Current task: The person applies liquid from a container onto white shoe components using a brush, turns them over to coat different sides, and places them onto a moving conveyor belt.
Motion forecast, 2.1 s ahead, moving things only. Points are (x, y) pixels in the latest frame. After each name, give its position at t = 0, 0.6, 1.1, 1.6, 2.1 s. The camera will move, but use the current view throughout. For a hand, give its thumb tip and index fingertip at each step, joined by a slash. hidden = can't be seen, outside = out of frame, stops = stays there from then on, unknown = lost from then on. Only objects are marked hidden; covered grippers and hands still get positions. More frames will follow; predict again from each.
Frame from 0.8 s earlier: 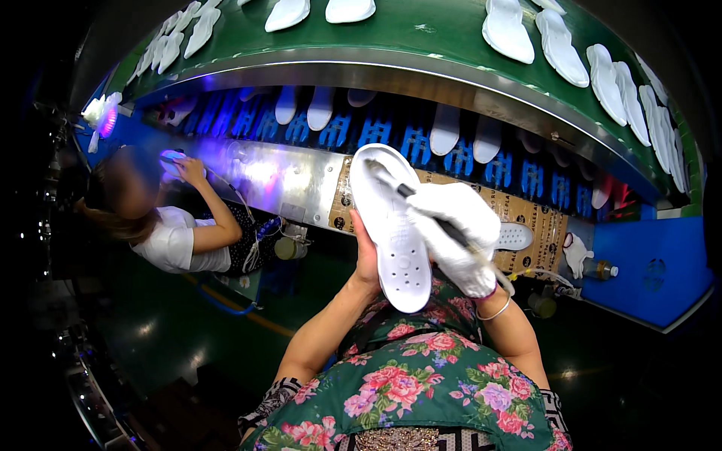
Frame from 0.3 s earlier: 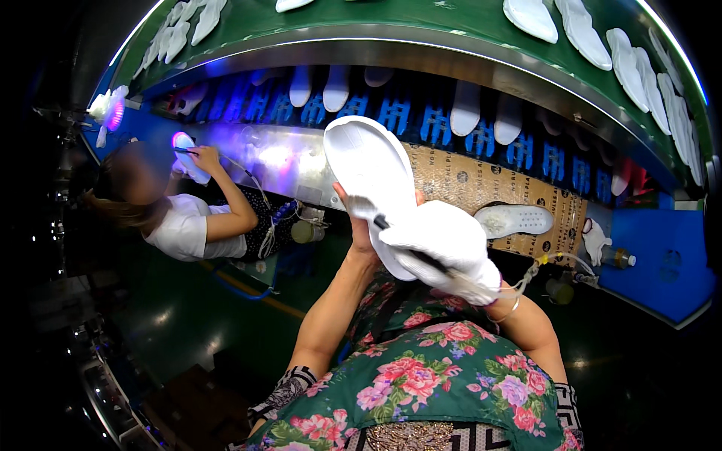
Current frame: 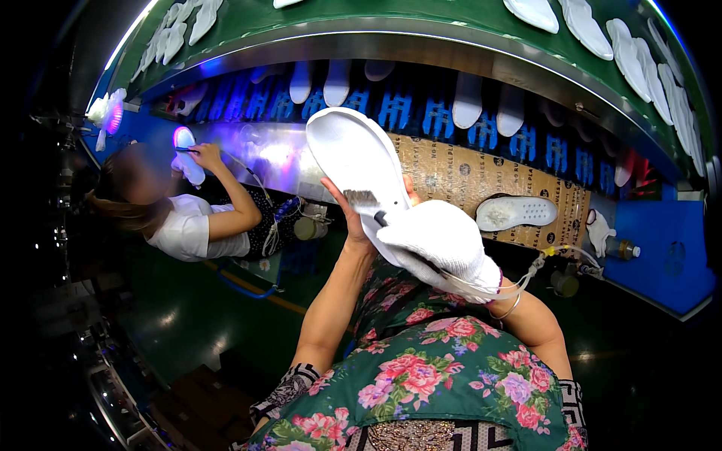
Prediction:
white shoe sole: (361, 180) (329, 168) (330, 156) (358, 154) (385, 162)
black-handled brush with hose: (406, 242) (393, 249) (394, 249) (393, 241) (388, 249)
left hand: (312, 184)/(392, 162) (284, 183)/(360, 157) (277, 158)/(358, 137) (300, 130)/(384, 130) (358, 126)/(400, 143)
right hand: (398, 246)/(390, 233) (386, 257)/(375, 246) (384, 255)/(377, 243) (383, 253)/(373, 242) (380, 254)/(365, 247)

